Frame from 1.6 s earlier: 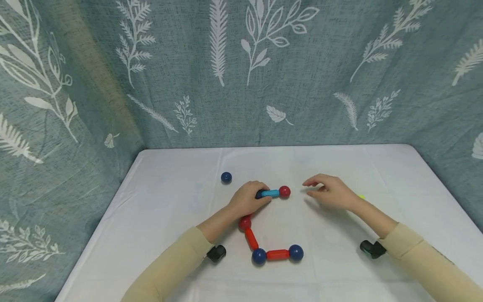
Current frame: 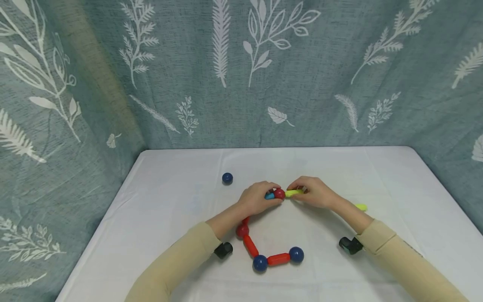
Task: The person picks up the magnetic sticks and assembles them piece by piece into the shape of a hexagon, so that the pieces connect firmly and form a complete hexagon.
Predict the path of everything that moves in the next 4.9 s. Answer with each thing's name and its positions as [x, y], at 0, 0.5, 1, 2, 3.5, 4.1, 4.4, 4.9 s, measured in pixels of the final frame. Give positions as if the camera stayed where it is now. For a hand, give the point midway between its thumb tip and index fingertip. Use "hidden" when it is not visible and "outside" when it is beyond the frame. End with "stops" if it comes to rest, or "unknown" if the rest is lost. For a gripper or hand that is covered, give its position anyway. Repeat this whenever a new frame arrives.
magnetic stick and ball structure: [250, 240] [237, 236] [228, 239] [222, 242] [229, 241] stops
yellow-green magnetic stick: [294, 193] [279, 195] [266, 198] [258, 202] [269, 194] stops
yellow-green magnetic stick: [359, 207] [359, 207] [359, 207] [359, 207] hidden [333, 207] [303, 204] [290, 203]
dark blue magnetic ball: [227, 179] [227, 179] [227, 179] [247, 180] [279, 194] stops
left hand: [270, 193] [262, 195] [253, 199] [245, 202] [268, 192] [268, 191] [270, 192] [270, 196]
right hand: [279, 192] [271, 193] [258, 196] [233, 182] [302, 194] [318, 207] [290, 203] [277, 199]

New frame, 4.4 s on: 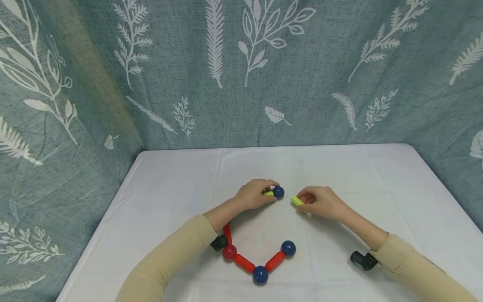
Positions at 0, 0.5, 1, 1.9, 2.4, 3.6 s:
magnetic stick and ball structure: [229, 240] [228, 240] [229, 234] [244, 204] [245, 201] [260, 207]
yellow-green magnetic stick: [269, 194] [267, 197] [268, 196] [291, 192] [290, 196] [299, 187]
yellow-green magnetic stick: [300, 204] [287, 203] [292, 207] [294, 216] [291, 220] [302, 211]
dark blue magnetic ball: [278, 192] [278, 193] [282, 193] [294, 202] [301, 208] [308, 197]
left hand: [268, 191] [267, 196] [279, 251] [270, 228] [268, 211] [247, 186]
right hand: [287, 202] [274, 198] [268, 192] [283, 214] [279, 203] [287, 189]

